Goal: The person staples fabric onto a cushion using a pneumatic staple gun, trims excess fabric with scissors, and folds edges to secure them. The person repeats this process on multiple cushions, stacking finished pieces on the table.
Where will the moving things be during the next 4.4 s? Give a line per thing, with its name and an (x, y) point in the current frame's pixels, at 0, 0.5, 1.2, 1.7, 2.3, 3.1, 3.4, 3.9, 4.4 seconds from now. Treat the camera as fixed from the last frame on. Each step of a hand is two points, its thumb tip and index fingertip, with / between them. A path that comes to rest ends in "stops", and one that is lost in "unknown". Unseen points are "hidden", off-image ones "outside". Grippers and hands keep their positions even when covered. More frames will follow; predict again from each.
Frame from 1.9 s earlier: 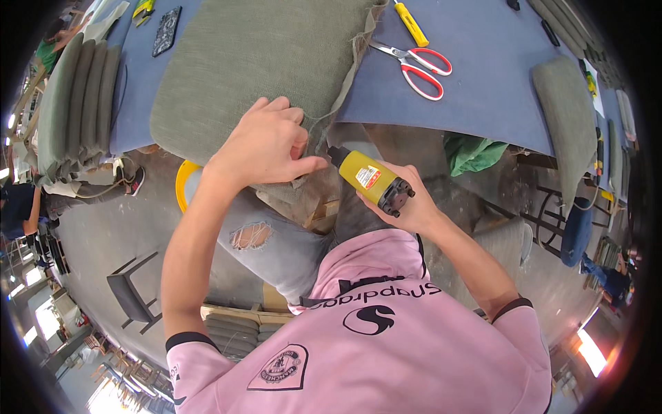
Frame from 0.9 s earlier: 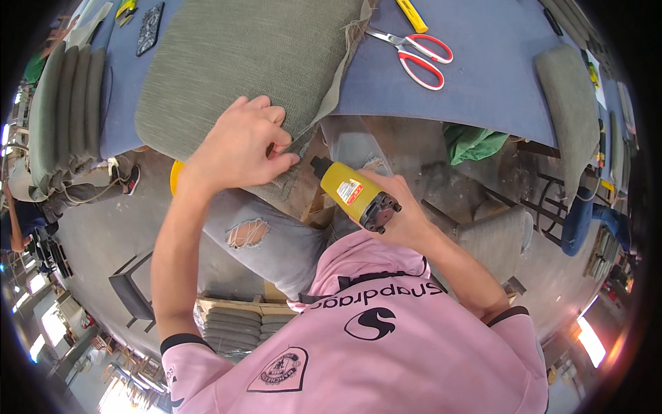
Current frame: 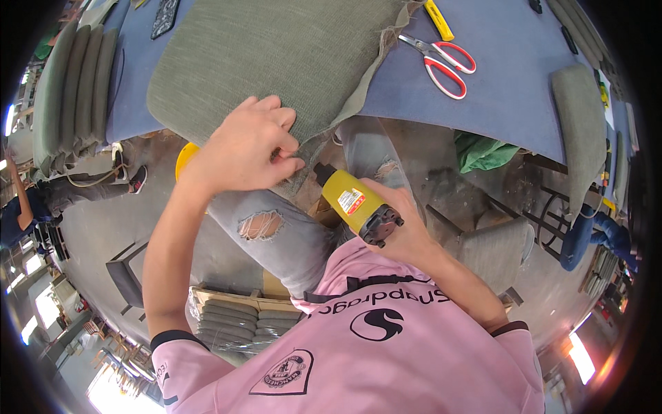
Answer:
grey-green fabric seat cushion: (274, 52) (276, 61) (282, 57) (284, 48) (282, 38) outside (229, 97) (210, 125) hidden
yellow pneumatic staple gun: (357, 204) (351, 204) (336, 205) (358, 186) (520, 100) stops
left hand: (295, 167)/(268, 160) (291, 167)/(267, 159) (276, 169)/(252, 160) (277, 171)/(274, 145) (281, 182)/(266, 125) unknown
right hand: (357, 232)/(353, 190) (351, 229)/(350, 185) (327, 233)/(332, 184) (345, 212)/(354, 172) (479, 92)/(485, 74) (439, 87)/(403, 80) (451, 74)/(367, 86) (271, 176)/(251, 125) unknown

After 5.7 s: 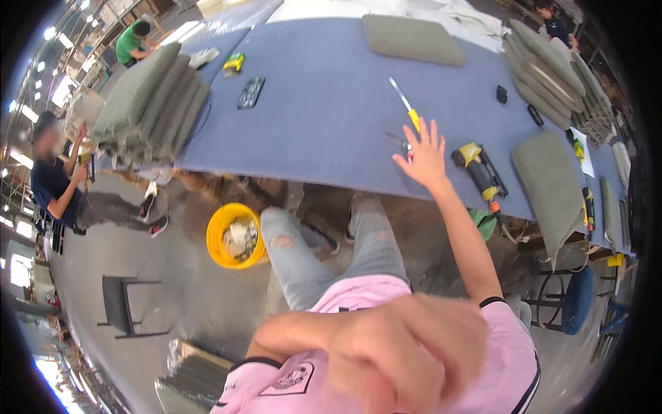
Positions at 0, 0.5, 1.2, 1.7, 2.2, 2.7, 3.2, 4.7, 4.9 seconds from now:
grey-green fabric seat cushion: (412, 39) (412, 39) (411, 40) (400, 17) (349, 72) (337, 126) (339, 179) (342, 170) (342, 170)
red and white scissors: (404, 146) (456, 137) (445, 125) stops
long yellow-handled screwdriver: (410, 110) (423, 101) (441, 100) (454, 100) (454, 100) (454, 100) (461, 109) (389, 205) (375, 233)
left hand: outside/(410, 404) (339, 160)/(338, 139) (359, 120)/(342, 104) (359, 118)/(342, 102) (308, 144)/(290, 130) (240, 169)/(261, 168) (282, 221)/(276, 215) (314, 210)/(311, 191) (312, 211)/(306, 185)
right hand: (398, 158)/(407, 127) (431, 118)/(435, 111) (409, 60)/(403, 42) (403, 15)/(394, 5) (340, 62)/(325, 31) (303, 9)/outside (467, 119)/(472, 111) (409, 219)/(386, 208) (389, 245)/(386, 241)

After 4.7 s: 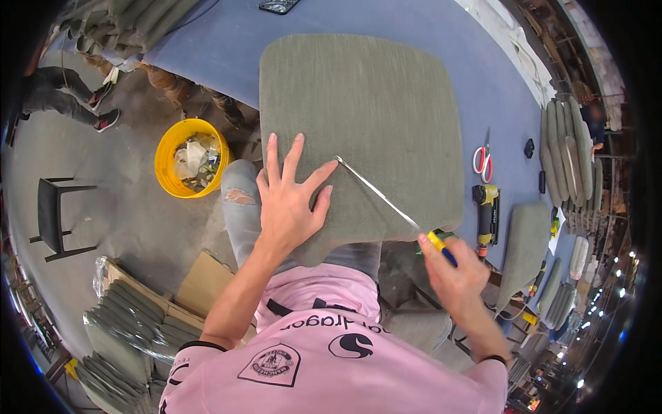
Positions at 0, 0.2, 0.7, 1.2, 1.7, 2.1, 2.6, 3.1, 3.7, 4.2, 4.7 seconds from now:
long yellow-handled screwdriver: (414, 225) (372, 231) (390, 231) (369, 227) (437, 220) (465, 213) (466, 212) (429, 221) (415, 223) (416, 218) (474, 217)
left hand: (325, 191)/(333, 167) (321, 191)/(329, 157) (324, 178)/(329, 153) (334, 154)/(340, 115) (181, 140)/(176, 123) (391, 172)/(405, 148) (391, 176)/(402, 155) (390, 176)/(403, 154) (390, 171)/(402, 149) (399, 132)/(397, 125) (188, 171)/(183, 152)
right hand: (432, 255)/(421, 239) (388, 258)/(383, 248) (401, 263)/(414, 247) (391, 243)/(374, 260) (451, 258)/(459, 237) (479, 241)/(486, 220) (482, 240)/(487, 219) (444, 248)/(445, 233) (420, 255)/(414, 255) (435, 252)/(419, 246) (484, 249)/(492, 233)

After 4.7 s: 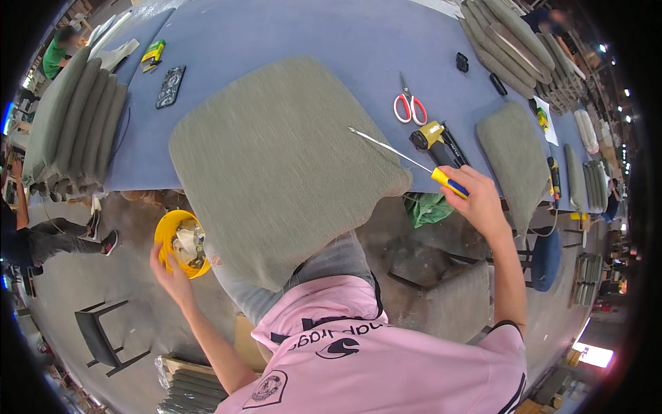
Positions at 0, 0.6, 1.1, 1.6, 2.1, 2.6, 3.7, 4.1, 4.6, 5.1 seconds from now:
grey-green fabric seat cushion: (284, 168) (284, 168) (284, 168) (284, 168) (284, 168) (284, 168) (284, 168) (280, 162) (273, 156) (272, 92)
long yellow-handled screwdriver: (419, 166) (412, 179) (395, 185) (383, 191) (383, 192) (386, 187) (447, 106) (453, 101) stops
left hand: (170, 256)/(160, 244) (336, 141)/(335, 128) (336, 139)/(341, 125) (335, 141)/(341, 126) (336, 143)/(351, 125) (342, 142)/(355, 116) (347, 123)/(347, 118) (315, 107)/(312, 103) (192, 190)/(203, 185) (267, 231)/(232, 187)
right hand: (446, 192)/(444, 171) (425, 200)/(434, 181) (407, 216)/(415, 203) (402, 208)/(388, 224) (400, 208)/(388, 223) (394, 218)/(397, 215) (452, 130)/(460, 117) (383, 170)/(384, 154) (349, 104)/(353, 99) (357, 20)/outside

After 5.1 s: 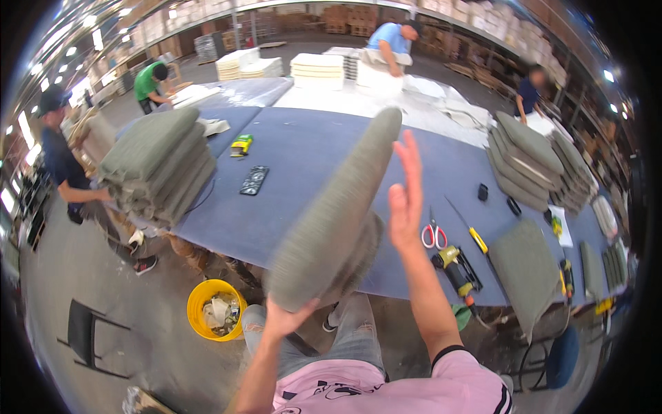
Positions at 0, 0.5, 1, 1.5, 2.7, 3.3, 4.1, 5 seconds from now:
grey-green fabric seat cushion: (336, 212) (369, 218) (319, 243) (324, 252) (333, 262) (311, 172) (325, 183) (320, 191)
yellow pneumatic staple gun: (457, 272) (457, 272) (457, 272) (457, 272) (457, 272) (457, 272) (453, 265) (372, 227)
left hand: (314, 306)/(298, 269) (332, 302)/(313, 269) (259, 276)/(248, 253) (246, 290)/(248, 293) (252, 313)/(265, 319) (338, 119)/(323, 130) (354, 153)/(343, 144) (332, 188)/(342, 156)
right hand: (395, 184)/(397, 145) (444, 205)/(428, 176) (369, 271)/(379, 249) (402, 296)/(398, 296) (360, 292)/(355, 285) (336, 144)/(323, 150) (438, 263)/(449, 245) (343, 242)/(348, 235)

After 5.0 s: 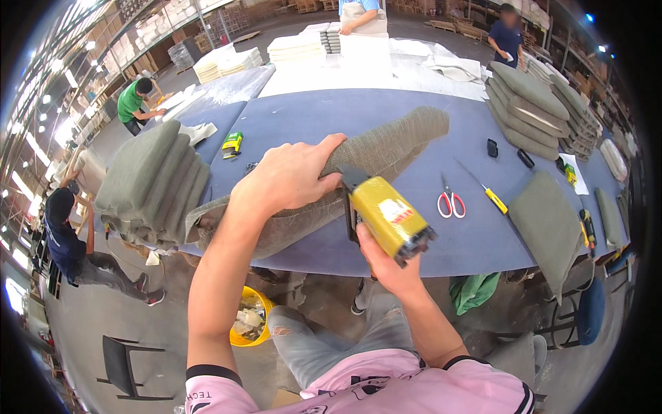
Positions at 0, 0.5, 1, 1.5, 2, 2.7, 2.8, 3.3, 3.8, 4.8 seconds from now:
grey-green fabric seat cushion: (321, 181) (327, 185) (327, 187) (259, 189) (318, 240) stops
yellow pneumatic staple gun: (385, 215) (376, 214) (467, 244) (492, 230) hidden hidden hidden hidden hidden hidden
red and white scissors: (449, 200) (449, 200) (449, 200) (448, 197) (440, 221) (325, 305) (327, 305) (321, 303) stops
left hand: (331, 179)/(336, 140) (327, 182)/(339, 142) (334, 189)/(312, 165) (183, 209)/(197, 210) (314, 344)/(319, 341) (290, 309)/(279, 307) (291, 310)/(282, 308) stops
right hand: (356, 237)/(360, 228) (350, 232)/(353, 218) (454, 240)/(470, 223) (440, 206)/(456, 202) (443, 241)/(440, 227) (322, 318)/(345, 300) (324, 318)/(348, 299) (319, 313)/(337, 296) (321, 313)/(340, 297) (323, 306)/(335, 294)

